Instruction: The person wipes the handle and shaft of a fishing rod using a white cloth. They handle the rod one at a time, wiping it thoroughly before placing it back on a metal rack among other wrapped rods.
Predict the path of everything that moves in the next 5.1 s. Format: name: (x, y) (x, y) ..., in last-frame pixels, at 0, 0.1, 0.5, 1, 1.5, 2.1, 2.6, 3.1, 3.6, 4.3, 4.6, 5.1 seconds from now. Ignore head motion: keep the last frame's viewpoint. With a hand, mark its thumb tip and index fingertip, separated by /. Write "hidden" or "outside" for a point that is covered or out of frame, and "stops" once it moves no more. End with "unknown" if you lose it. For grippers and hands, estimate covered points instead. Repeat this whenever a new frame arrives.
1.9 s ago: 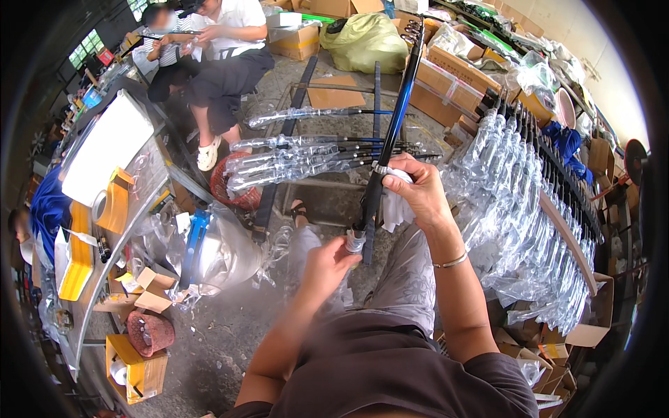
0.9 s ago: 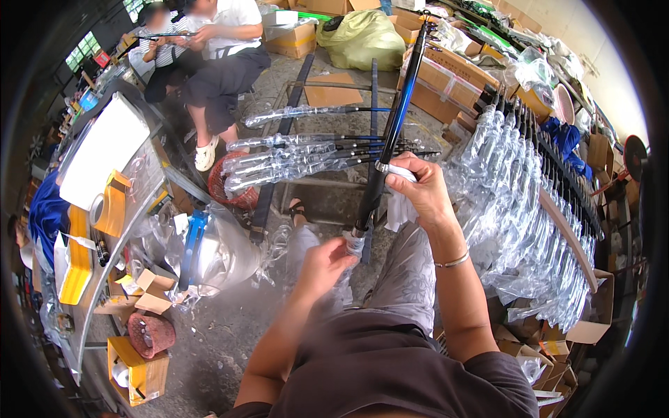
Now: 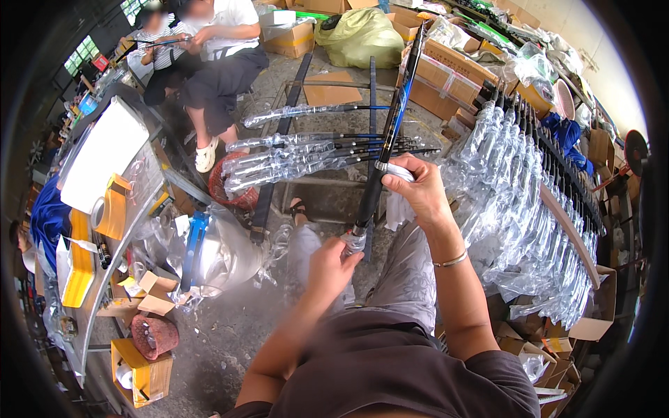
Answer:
black and blue fishing rod with wrapped handle: (374, 184) (375, 184) (369, 180) (254, 176) (222, 183) (205, 187) (206, 182) (212, 180) (216, 169) (216, 141) (204, 123) (197, 115)
white cloth: (397, 194) (398, 194) (404, 195) (399, 261) (404, 251) (405, 249) (405, 250) (407, 251) (402, 259) (399, 253) (361, 208) (254, 111)
left hand: (358, 256)/(351, 245) (360, 255)/(350, 247) (357, 249)/(347, 245) (283, 208)/(282, 217) (253, 209)/(254, 212) (236, 208)/(234, 210) (236, 205)/(231, 208) (239, 198)/(232, 201) (242, 187)/(238, 193) (230, 144)/(233, 153) (215, 124)/(219, 131) (207, 113)/(210, 119)
right hand: (382, 180)/(385, 170) (383, 180)/(386, 171) (392, 180)/(394, 173) (395, 245)/(391, 243) (407, 229)/(399, 232) (407, 226)/(399, 230) (407, 227)/(399, 231) (409, 228)/(400, 232) (403, 240)/(396, 242) (403, 226)/(399, 238) (358, 186)/(366, 196) (245, 118)/(255, 113)

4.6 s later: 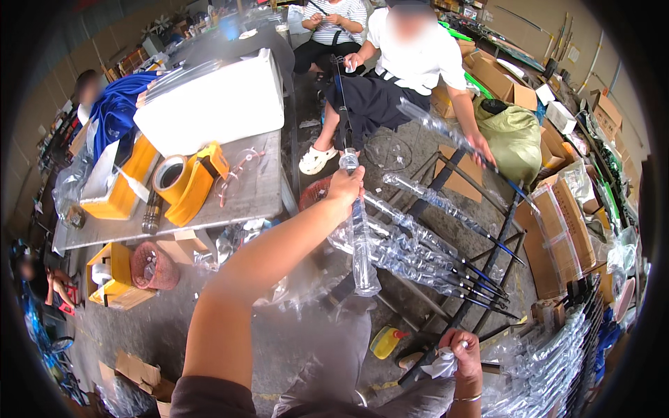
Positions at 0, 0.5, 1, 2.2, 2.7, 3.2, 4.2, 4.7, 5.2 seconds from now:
black and blue fishing rod with wrapped handle: (348, 149) (343, 132) (345, 124) (361, 114) (362, 103) (378, 41) stops
white cloth: (442, 363) (419, 198) (379, 135) (411, 168) (461, 274) (448, 315) (414, 389) (390, 388) (380, 381)
left hand: (363, 166)/(361, 175) (359, 143)/(357, 152) (358, 135)/(358, 143) (369, 119)/(371, 127) (364, 106)/(347, 109) (386, 117)/(371, 85) (355, 383)/(353, 348) (380, 392)/(392, 364) (381, 390)/(386, 357)
right hand: (456, 348)/(452, 351) (405, 197)/(419, 200) (356, 112)/(368, 118) (430, 124)/(432, 149) (470, 242)/(467, 261) (477, 301)/(471, 308) (426, 381)/(420, 367) (419, 380)/(406, 370) (407, 388)/(401, 364)

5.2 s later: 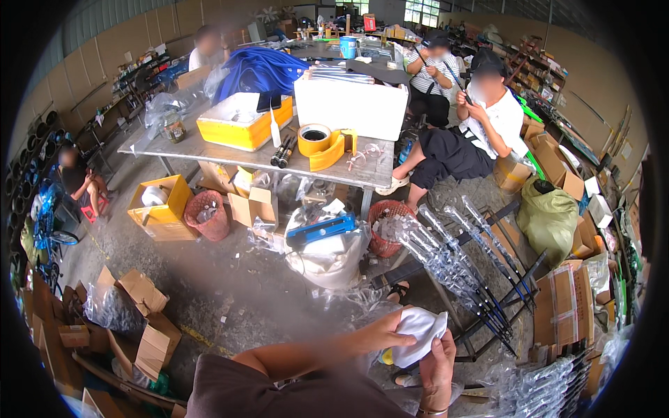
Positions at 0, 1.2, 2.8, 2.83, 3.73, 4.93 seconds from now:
white cloth: (416, 334) (450, 303) (439, 300) (437, 299) (441, 343) (445, 333)
left hand: (416, 340)/(425, 317) (412, 288)/(415, 275) (445, 266)/(453, 276) (446, 268)/(453, 276) (420, 325)/(443, 313) (438, 313)/(446, 293)
right hand: (439, 339)/(435, 325) (490, 298)/(480, 286) (463, 320)/(476, 310) (456, 322)/(471, 310) (482, 325)/(479, 326) (479, 334)/(473, 327)

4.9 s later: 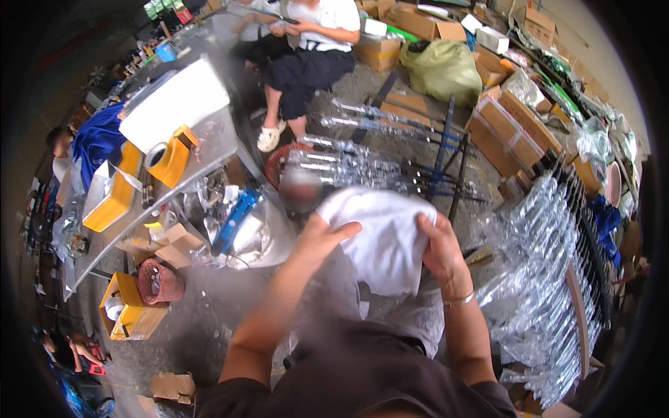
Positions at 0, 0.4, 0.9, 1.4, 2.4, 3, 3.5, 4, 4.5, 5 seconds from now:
white cloth: (382, 237) (380, 217) (389, 220) (384, 224) (377, 229) (387, 237) (425, 263) (439, 289) stops
left hand: (358, 225)/(354, 200) (349, 208)/(346, 186) (363, 218)/(356, 191) (364, 213)/(360, 190) (363, 222)/(375, 214) (370, 229)/(380, 220) (360, 244)/(361, 241) (386, 175)/(385, 168) (390, 168)/(394, 159) (379, 154)/(390, 140)
right hand: (418, 216)/(407, 212) (427, 208)/(415, 203) (433, 207)/(423, 197) (420, 220)/(424, 200) (393, 243)/(395, 216) (408, 244)/(401, 234) (439, 264)/(438, 254) (449, 274)/(439, 271) (453, 281)/(440, 278) (454, 279)/(439, 274)

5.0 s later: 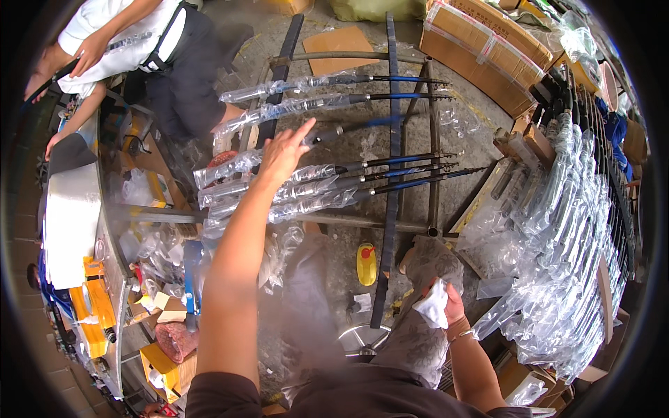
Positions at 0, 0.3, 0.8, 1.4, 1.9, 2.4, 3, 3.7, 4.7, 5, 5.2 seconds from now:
white cloth: (433, 305) (432, 295) (417, 290) (410, 296) (410, 330) (423, 290) (417, 263) hidden (380, 207) (349, 196) (343, 182)
black and blue fishing rod with wrapped handle: (324, 136) (237, 72) (192, 356) (234, 341) (207, 344) (207, 349) (196, 351) (184, 347) (185, 340) stops
black and blue fishing rod with wrapped handle: (349, 167) (349, 167) (349, 167) (349, 167) (349, 167) (349, 167) (349, 167) (348, 160) (344, 135) stops
left hand: (304, 148)/(311, 122) (234, 107)/(223, 86) (204, 386)/(214, 347) (271, 374)/(258, 358) (258, 374)/(246, 364) (273, 371)/(256, 361) (260, 362)/(249, 356) (245, 357)/(233, 347) (245, 351)/(236, 344) stops
right hand: (452, 283)/(432, 280) (450, 274)/(433, 274) (434, 269)/(416, 274) (426, 279)/(411, 281) (443, 318)/(417, 308) (452, 271)/(427, 274) (406, 237)/(417, 229) (385, 160)/(381, 150) (372, 172)/(378, 151) (333, 162)/(356, 147) (331, 149)/(359, 138)

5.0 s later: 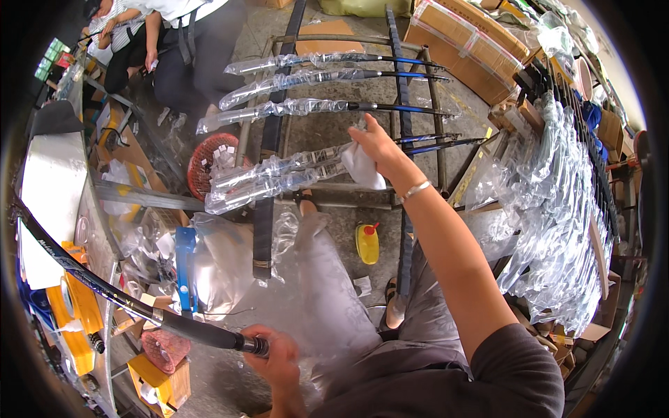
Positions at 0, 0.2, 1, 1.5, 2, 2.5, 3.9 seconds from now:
white cloth: (361, 166) (351, 155) (346, 150) (345, 151) (346, 153) (348, 153) (417, 304)
black and blue fishing rod with wrapped handle: (199, 331) (196, 334) (197, 329) (200, 329) (204, 326) (209, 326) (275, 336)
black and blue fishing rod with wrapped handle: (359, 106) (358, 106) (355, 104) (355, 104) (356, 106) (356, 105) (395, 135)
left hand: (275, 336)/(264, 331) (272, 335)/(261, 332) (267, 332)/(258, 329) (274, 333)/(263, 329) (280, 334)/(267, 329) (282, 331)/(273, 331) (343, 367)/(328, 360)
right hand: (349, 131)/(365, 120) (341, 120)/(364, 114) (335, 116)/(368, 103) (333, 117)/(367, 105) (334, 120)/(366, 108) (334, 121)/(366, 107) (441, 295)/(427, 291)

